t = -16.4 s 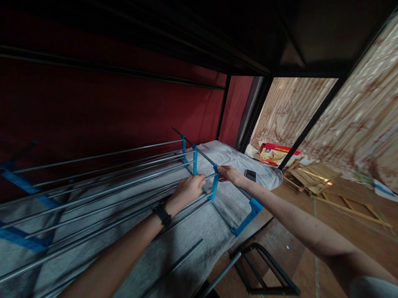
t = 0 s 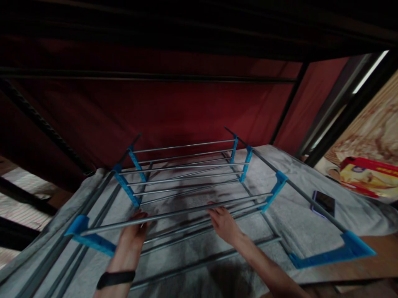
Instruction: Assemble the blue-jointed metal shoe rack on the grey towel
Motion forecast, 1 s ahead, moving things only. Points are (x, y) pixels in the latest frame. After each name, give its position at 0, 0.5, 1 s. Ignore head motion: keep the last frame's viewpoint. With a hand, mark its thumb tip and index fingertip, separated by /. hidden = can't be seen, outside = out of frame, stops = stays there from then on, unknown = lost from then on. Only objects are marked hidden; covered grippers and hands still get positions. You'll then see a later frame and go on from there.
grey metal rod: (180, 217) (184, 191) (184, 186)
left hand: (144, 214)/(140, 212) (162, 194)/(159, 192) (158, 194)/(156, 191)
right hand: (213, 220)/(203, 213) (209, 185)/(209, 189) unknown

